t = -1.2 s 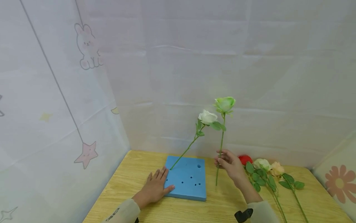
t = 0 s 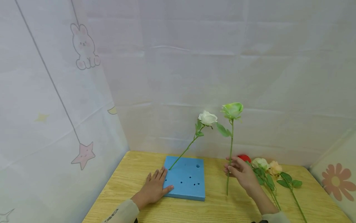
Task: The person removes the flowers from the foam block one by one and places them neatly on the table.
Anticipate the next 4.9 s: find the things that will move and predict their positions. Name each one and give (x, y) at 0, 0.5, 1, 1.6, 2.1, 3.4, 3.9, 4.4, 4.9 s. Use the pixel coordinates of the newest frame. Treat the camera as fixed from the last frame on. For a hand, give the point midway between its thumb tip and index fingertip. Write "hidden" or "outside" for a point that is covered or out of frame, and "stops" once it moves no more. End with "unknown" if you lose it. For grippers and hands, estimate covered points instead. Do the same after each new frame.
light green artificial rose: (231, 143) (236, 148) (238, 154) (240, 163) (240, 169) (240, 182) (239, 185) stops
right hand: (222, 162) (226, 167) (229, 173) (231, 181) (231, 187) (234, 199) (233, 202) stops

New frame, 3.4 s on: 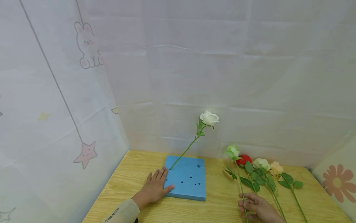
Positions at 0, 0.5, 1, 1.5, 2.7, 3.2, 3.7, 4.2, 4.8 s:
light green artificial rose: (241, 183) (240, 185) (239, 187) (238, 186) (234, 186) (237, 187) stops
right hand: (235, 199) (234, 202) (234, 204) (236, 203) (237, 206) (239, 206) (238, 207) (240, 197) (231, 185)

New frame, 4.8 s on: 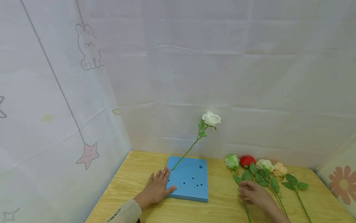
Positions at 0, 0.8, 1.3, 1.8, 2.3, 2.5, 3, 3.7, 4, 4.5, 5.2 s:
right hand: (233, 186) (223, 176) (217, 171) (210, 167) (205, 164) (203, 163) (198, 160) (191, 156) (189, 154) (186, 152) (181, 150)

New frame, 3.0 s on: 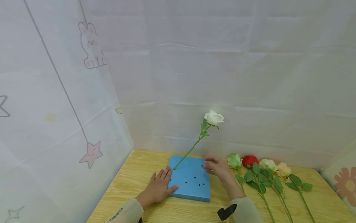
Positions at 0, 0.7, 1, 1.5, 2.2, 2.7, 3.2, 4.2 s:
right hand: (200, 160) (193, 155) (191, 153) (188, 151) (183, 150) (183, 149) (183, 146) (187, 152)

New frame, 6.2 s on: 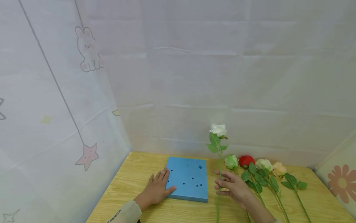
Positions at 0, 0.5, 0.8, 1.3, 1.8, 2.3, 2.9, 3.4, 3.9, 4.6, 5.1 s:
white artificial rose: (221, 166) (224, 171) (225, 173) (227, 178) (229, 181) (229, 183) (229, 184) (228, 184) stops
right hand: (211, 176) (216, 180) (217, 182) (220, 187) (222, 191) (223, 193) (224, 195) stops

